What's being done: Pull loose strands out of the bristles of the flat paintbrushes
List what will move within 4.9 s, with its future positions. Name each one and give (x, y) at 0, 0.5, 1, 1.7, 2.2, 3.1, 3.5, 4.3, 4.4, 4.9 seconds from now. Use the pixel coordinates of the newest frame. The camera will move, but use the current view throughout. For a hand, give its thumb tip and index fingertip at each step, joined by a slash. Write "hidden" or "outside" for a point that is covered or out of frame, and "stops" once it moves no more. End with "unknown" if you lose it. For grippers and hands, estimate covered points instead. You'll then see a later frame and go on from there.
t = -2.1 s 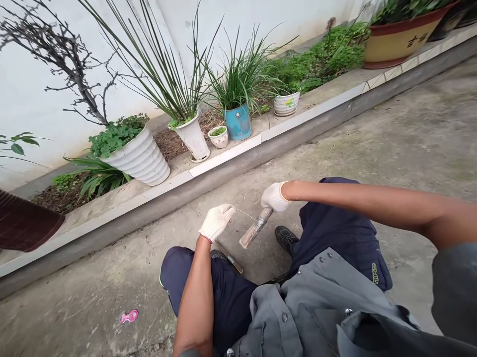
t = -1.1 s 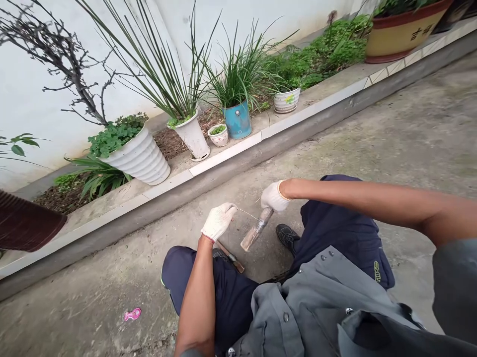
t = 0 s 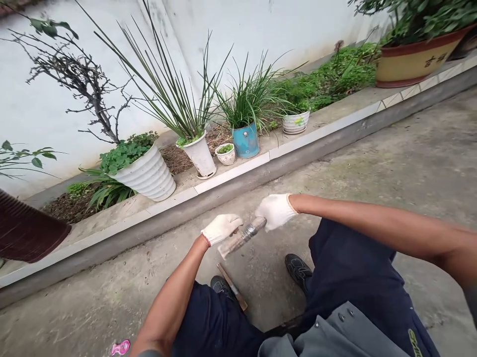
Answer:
wooden paintbrush with metal band: (247, 234) (247, 197) (247, 211) (245, 200) (243, 193) (255, 211) (261, 219) (259, 215) (259, 225) (242, 196)
left hand: (243, 221)/(238, 229) (245, 213)/(242, 221) (247, 212)/(244, 220) (245, 218)/(242, 227) (250, 216)/(249, 223) (248, 216)/(243, 227) (241, 217)/(236, 225) (245, 217)/(240, 226) (243, 216)/(238, 226) (251, 218)/(245, 229)
right hand: (267, 229)/(266, 223) (261, 197)/(259, 194) (259, 219)/(265, 215) unknown

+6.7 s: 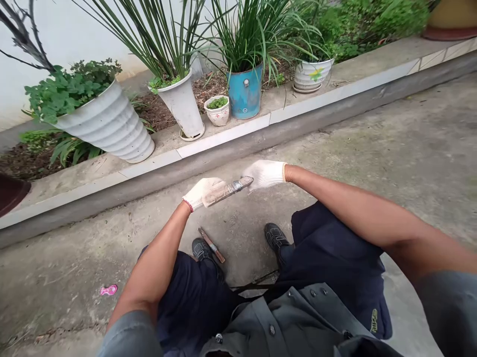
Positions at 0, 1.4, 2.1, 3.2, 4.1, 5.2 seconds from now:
wooden paintbrush with metal band: (234, 187) (245, 165) (236, 175) (237, 177) (240, 179) (239, 167)
left hand: (227, 185)/(222, 194) (236, 189)/(231, 199) (232, 184)/(229, 196) (235, 186)/(234, 194) (233, 184)/(231, 193) (238, 185)/(235, 198)
right hand: (250, 187)/(251, 185) (263, 167)/(260, 164) (250, 184)/(255, 179) (248, 185)/(254, 182) (253, 187)/(257, 183) (251, 179)/(257, 175)

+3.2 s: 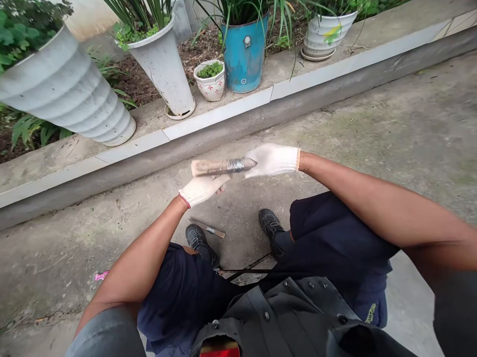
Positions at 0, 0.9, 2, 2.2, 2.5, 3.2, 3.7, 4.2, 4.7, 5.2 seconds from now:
wooden paintbrush with metal band: (233, 166) (237, 168) (235, 154) (241, 147) (247, 182) (244, 152) (245, 180) (249, 155) (235, 154) (248, 175)
left hand: (231, 177)/(229, 186) (229, 174)/(226, 185) (235, 177)/(231, 190) (236, 181)/(232, 193) (229, 180)/(227, 188) (235, 182)/(232, 192) (233, 181)/(230, 190) (235, 184)/(232, 195) (232, 178)/(228, 189) (224, 176)/(220, 188)
right hand: (246, 176)/(252, 171) (252, 178)/(256, 173) (249, 169)/(256, 164) (254, 157)/(259, 152) (266, 177)/(265, 175) (263, 158)/(262, 155) (260, 185)/(262, 180) (270, 162)/(268, 158) (251, 169)/(256, 163) (271, 171)/(268, 170)

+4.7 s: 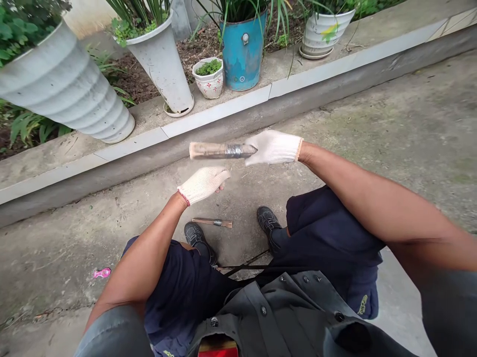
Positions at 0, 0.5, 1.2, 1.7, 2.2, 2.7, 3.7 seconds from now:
wooden paintbrush with metal band: (233, 151) (245, 171) (241, 136) (233, 170) (247, 152) (234, 152) (234, 141)
left hand: (229, 174)/(225, 185) (221, 172)/(217, 183) (230, 178)/(224, 190) (218, 170)/(218, 179) (226, 175)/(222, 187) (223, 172)/(222, 181) (227, 172)/(225, 183)
right hand: (248, 166)/(253, 160) (268, 167)/(265, 167) (258, 148)/(260, 144) (249, 176)/(252, 172) (265, 159)/(267, 155) (250, 168)/(255, 162) (248, 157)/(254, 153)

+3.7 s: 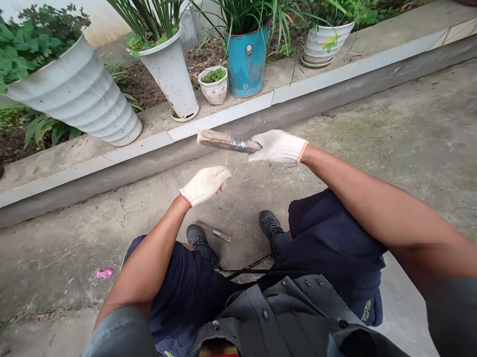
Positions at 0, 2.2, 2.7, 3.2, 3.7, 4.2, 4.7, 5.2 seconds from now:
wooden paintbrush with metal band: (237, 145) (227, 145) (228, 145) (227, 145) (228, 141) (240, 184) (232, 144) (239, 190)
right hand: (251, 160)/(256, 156) (244, 156)/(246, 152) (248, 154)/(247, 151) (245, 156)/(245, 152) (243, 152)/(248, 148) (261, 181)/(259, 179) (251, 151)/(252, 148) (260, 185)/(257, 183)

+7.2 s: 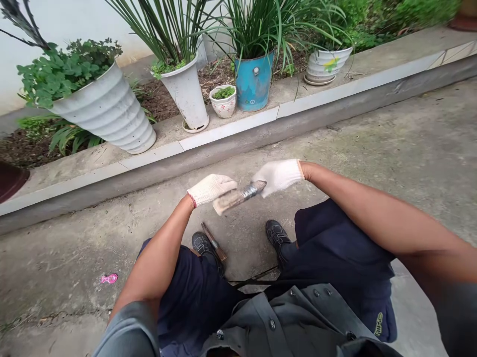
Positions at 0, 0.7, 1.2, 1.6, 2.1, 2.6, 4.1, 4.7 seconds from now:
wooden paintbrush with metal band: (247, 192) (249, 182) (241, 164) (250, 170) (240, 171) (250, 175) (239, 165) (249, 182)
left hand: (237, 185)/(232, 193) (237, 183)/(234, 192) (242, 181)/(242, 190) (242, 186)/(240, 195) (240, 179)/(238, 189) (240, 186)/(237, 195) (240, 180)/(238, 190) (234, 181)/(233, 190)
right hand: (263, 195)/(263, 190) (267, 179)/(265, 178) (254, 175)/(259, 172) (267, 171)/(267, 168) (254, 183)/(259, 178) (268, 175)/(265, 173) (254, 177)/(258, 172) (265, 177)/(265, 176)

